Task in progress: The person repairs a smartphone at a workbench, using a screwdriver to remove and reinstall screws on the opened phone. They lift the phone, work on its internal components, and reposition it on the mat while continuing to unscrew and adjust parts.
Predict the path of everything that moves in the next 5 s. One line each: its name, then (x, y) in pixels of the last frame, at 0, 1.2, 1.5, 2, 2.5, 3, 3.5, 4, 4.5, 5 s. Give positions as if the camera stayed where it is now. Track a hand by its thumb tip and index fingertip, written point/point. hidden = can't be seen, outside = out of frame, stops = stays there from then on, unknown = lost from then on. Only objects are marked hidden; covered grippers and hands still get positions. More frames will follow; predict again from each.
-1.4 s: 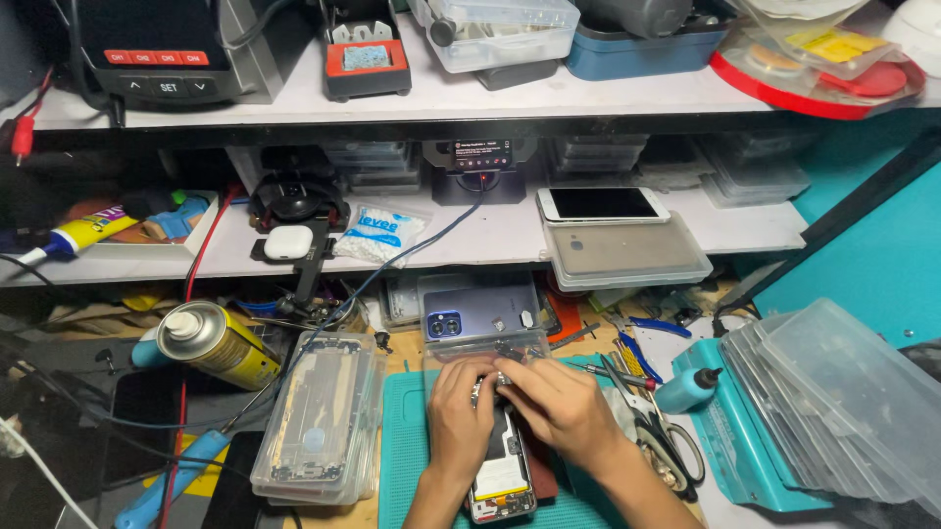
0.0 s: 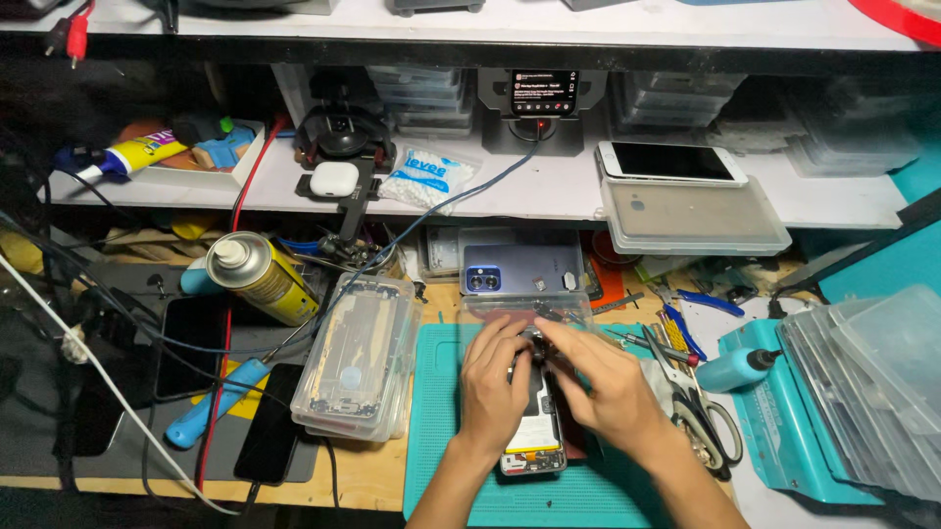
opened smartphone: (531, 411) (547, 411) (545, 414) (553, 413) (548, 406) (546, 405) (546, 399) (545, 392) stops
brass-colored precision screwdriver: (535, 336) (552, 339) (563, 338) (591, 335) (583, 323) (583, 330) (581, 328) (611, 314) (578, 306) (564, 302)
left hand: (525, 351)/(524, 345) (537, 345)/(538, 335) (535, 347)/(534, 339) (546, 348)/(544, 341) (543, 344)/(542, 336) (545, 343)/(541, 335) (547, 343)/(535, 319) (548, 340)/(533, 303) (546, 329)/(540, 305) (544, 320)/(543, 305)
right hand: (556, 367)/(548, 323) (568, 355)/(557, 324) (567, 358)/(564, 317) (591, 345)/(611, 298) (583, 342)/(599, 298) (577, 343)/(594, 298) (580, 338)/(593, 296) (605, 324)/(624, 279) (580, 316)/(583, 273) (565, 316)/(565, 273)

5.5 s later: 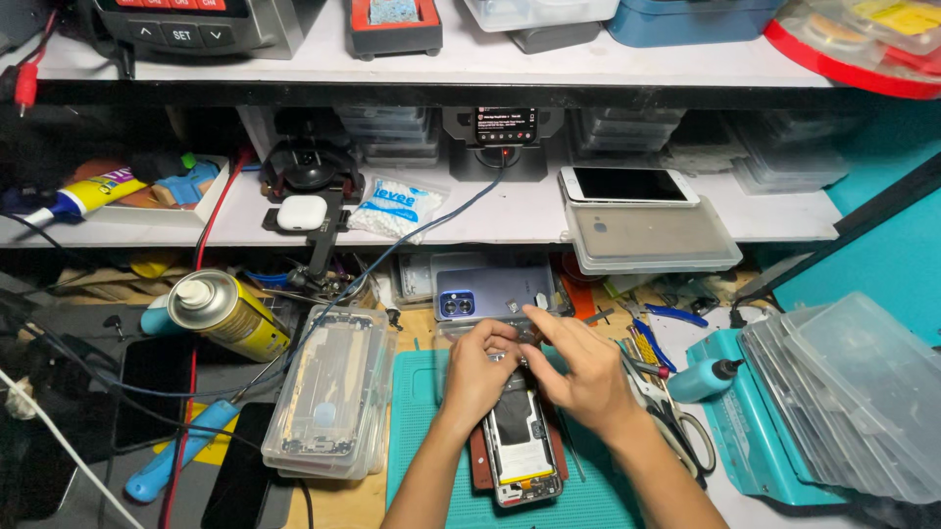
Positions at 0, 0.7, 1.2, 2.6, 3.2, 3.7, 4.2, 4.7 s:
brass-colored precision screwdriver: (531, 336) (527, 337) (531, 338) (527, 340) (528, 342) (523, 340) (561, 316) (511, 308)
left hand: (518, 351)/(512, 338) (519, 354)/(513, 339) (524, 366)/(522, 344) (517, 363)/(517, 341) (516, 364)/(519, 342) (519, 362)/(518, 341) (474, 345)/(471, 334) (439, 352)/(440, 343)
right hand: (530, 347)/(530, 308) (532, 350)/(525, 308) (537, 350)/(530, 310) (524, 348)/(522, 320) (528, 350)/(526, 320) (529, 355)/(524, 315) (554, 325)/(555, 303) (507, 316)/(505, 306)

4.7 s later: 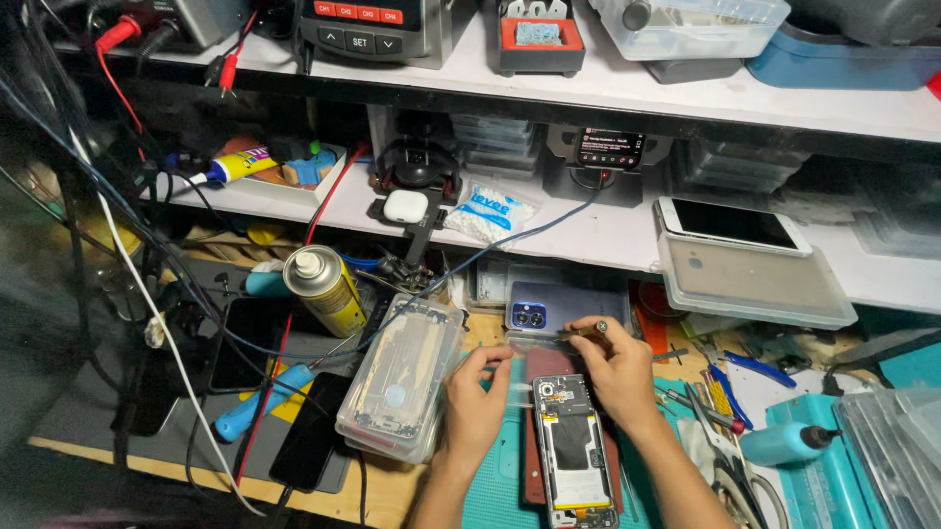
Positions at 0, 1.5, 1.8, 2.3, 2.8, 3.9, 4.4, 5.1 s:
brass-colored precision screwdriver: (582, 331) (619, 367) (621, 369) (620, 370) (619, 371) (575, 365) (589, 367) (574, 364)
left hand: (505, 361)/(507, 352) (562, 379)/(557, 373) (559, 381)/(556, 374) (563, 384)/(560, 380) (566, 388)/(561, 387) (536, 387)/(536, 380) stops
right hand: (577, 338)/(576, 327) (613, 378)/(611, 357) (614, 380)/(612, 360) (615, 381)/(615, 360) (608, 386)/(611, 363) (568, 379)/(579, 334) (578, 378)/(593, 333) (567, 374)/(579, 328)

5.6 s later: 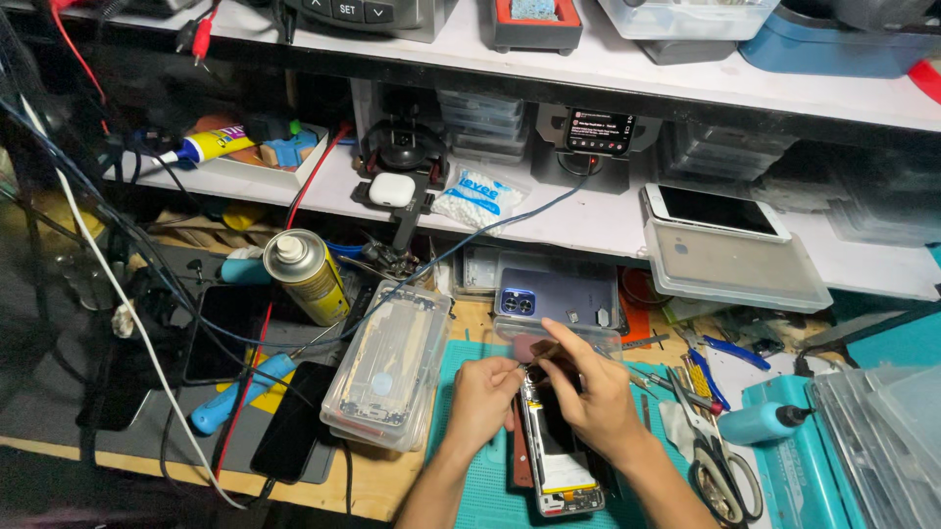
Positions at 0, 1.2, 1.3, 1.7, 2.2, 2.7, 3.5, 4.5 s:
brass-colored precision screwdriver: (545, 356) (531, 353) (530, 353) (532, 350) (530, 353) (527, 356) (567, 347) (577, 362)
right hand: (546, 363)/(547, 318) (533, 363)/(523, 319) (534, 359)/(526, 319) (539, 357)/(532, 317) (539, 361)/(531, 323) (538, 363)/(526, 325) (570, 355)/(583, 311) (580, 374)/(600, 329)

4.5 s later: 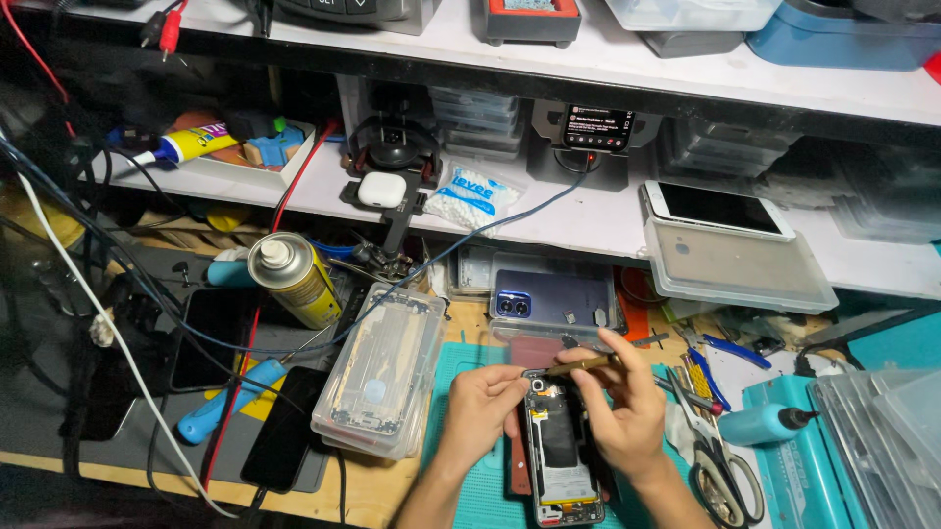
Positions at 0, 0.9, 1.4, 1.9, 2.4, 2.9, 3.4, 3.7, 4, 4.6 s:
brass-colored precision screwdriver: (578, 364) (539, 373) (538, 373) (536, 372) (535, 372) (531, 379) (533, 380) (535, 370) (540, 359) (595, 328)
right hand: (582, 376)/(602, 331) (558, 391)/(549, 355) (537, 411)/(518, 371) (533, 407)/(515, 370) (540, 375)/(538, 335) (535, 370)/(532, 331) (537, 370)/(524, 331) (541, 371)/(531, 330) (542, 364)/(538, 333) (588, 342)/(603, 296)

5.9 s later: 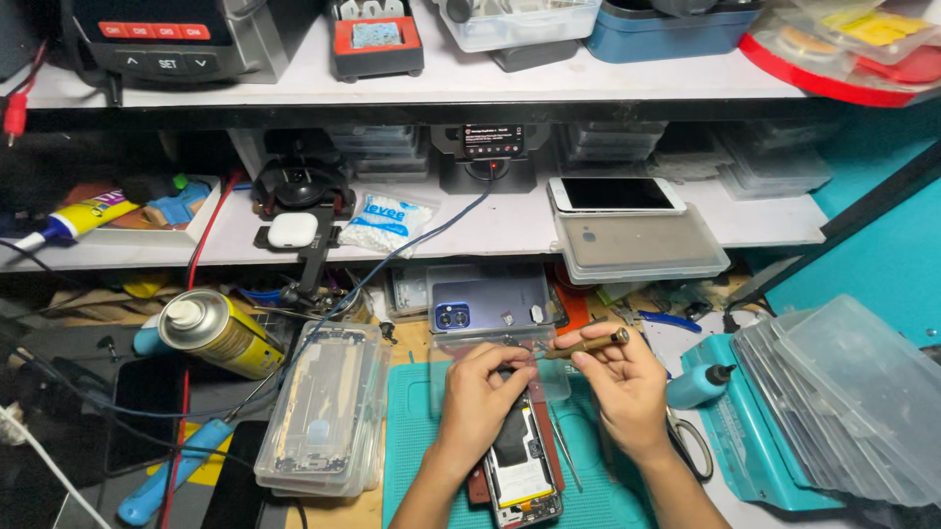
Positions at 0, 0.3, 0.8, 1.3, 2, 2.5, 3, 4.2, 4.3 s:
brass-colored precision screwdriver: (585, 345) (586, 352) (585, 355) (578, 358) (571, 359) (564, 359) (547, 359) (474, 389) (475, 390)
left hand: (530, 374)/(525, 356) (534, 382)/(533, 370) (532, 381)/(529, 374) (524, 381)/(519, 374) (523, 381)/(518, 375) (522, 381)/(516, 377) (518, 381)/(508, 369) (480, 405)/(478, 368) (479, 405)/(478, 368)
right hand: (581, 357)/(584, 331) (582, 366)/(584, 340) (582, 368)/(584, 342) (573, 371)/(575, 345) (566, 373)/(566, 345) (555, 372)/(557, 343) (546, 372)/(548, 343) (494, 397)/(477, 362) (491, 399)/(473, 363)

